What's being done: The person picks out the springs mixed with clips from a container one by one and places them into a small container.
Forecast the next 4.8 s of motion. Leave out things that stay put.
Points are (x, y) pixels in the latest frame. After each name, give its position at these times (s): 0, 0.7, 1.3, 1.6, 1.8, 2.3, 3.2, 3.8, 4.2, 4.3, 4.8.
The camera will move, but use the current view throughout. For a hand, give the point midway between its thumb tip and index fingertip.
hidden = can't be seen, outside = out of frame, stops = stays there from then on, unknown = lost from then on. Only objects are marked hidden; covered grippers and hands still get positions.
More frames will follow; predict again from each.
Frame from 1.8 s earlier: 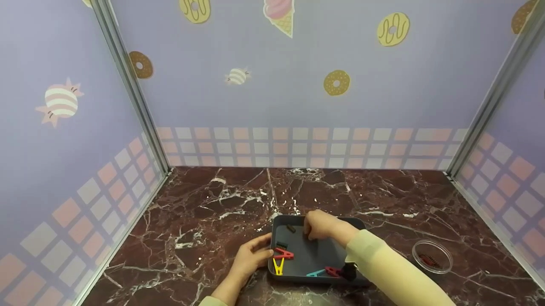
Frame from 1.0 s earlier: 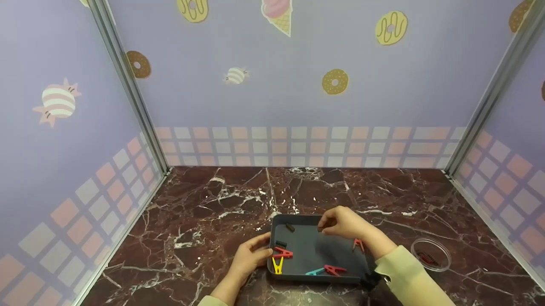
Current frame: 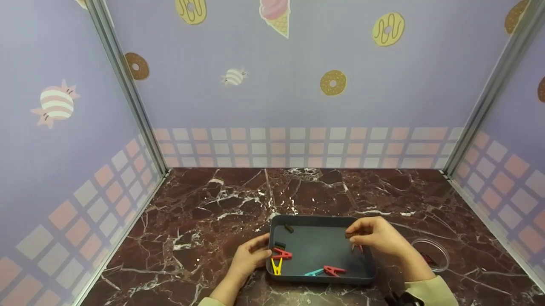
small brown spring: (348, 235) (388, 231) (420, 241) (422, 247) (423, 248) hidden hidden hidden hidden hidden hidden
right hand: (345, 234) (384, 228) (416, 239) (421, 244) (422, 246) (418, 243) (403, 230) (381, 217) (363, 215) (359, 215) (335, 215)

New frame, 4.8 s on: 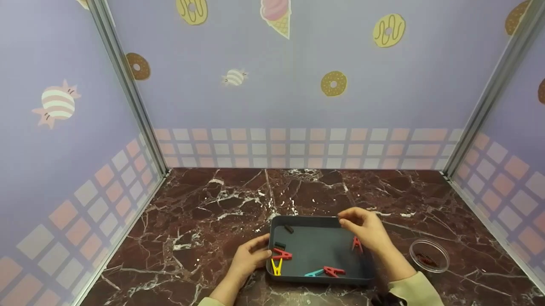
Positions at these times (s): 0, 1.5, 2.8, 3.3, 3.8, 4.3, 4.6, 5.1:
small brown spring: (289, 229) (289, 228) (287, 232) (298, 229) (325, 231) (357, 235) (383, 232) (415, 242)
right hand: (336, 215) (287, 222) (283, 229) (295, 227) (322, 230) (355, 234) (380, 232) (411, 240)

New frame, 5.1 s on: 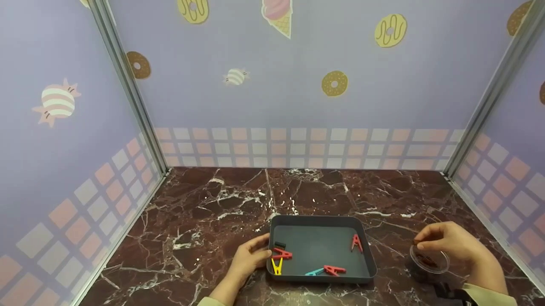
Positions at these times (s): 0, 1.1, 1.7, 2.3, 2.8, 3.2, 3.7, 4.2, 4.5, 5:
right hand: (412, 241) (415, 237) (396, 225) (377, 221) (359, 221) (342, 221) (320, 220) (295, 226) (285, 230) (277, 237)

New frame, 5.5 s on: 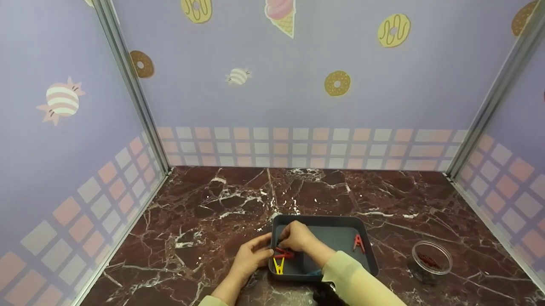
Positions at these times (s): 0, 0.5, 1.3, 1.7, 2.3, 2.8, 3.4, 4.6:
small dark green spring: (281, 244) (281, 243) (295, 236) (313, 238) (351, 240) (381, 238) (417, 242) hidden
right hand: (277, 241) (278, 240) (292, 233) (310, 234) (349, 236) (378, 234) (414, 238) (421, 242)

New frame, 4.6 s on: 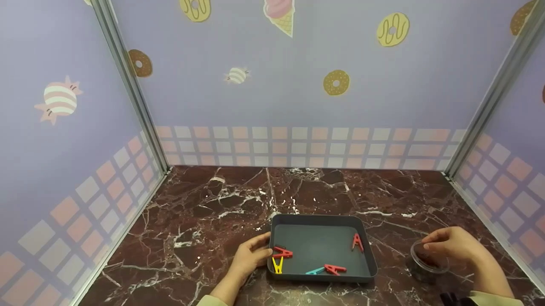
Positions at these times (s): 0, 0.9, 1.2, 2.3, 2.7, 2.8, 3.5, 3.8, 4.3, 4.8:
right hand: (419, 242) (397, 230) (389, 229) (342, 225) (322, 227) (317, 228) (288, 235) (279, 239) stops

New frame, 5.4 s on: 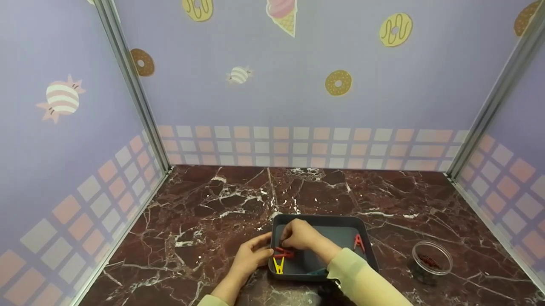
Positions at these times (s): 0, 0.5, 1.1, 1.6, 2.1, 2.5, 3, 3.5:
small dark brown spring: (282, 246) (289, 241) (305, 236) (322, 234) (348, 234) (375, 234) (409, 238) (429, 243)
right hand: (281, 240) (287, 238) (303, 233) (320, 231) (346, 231) (372, 233) (405, 236) (425, 239)

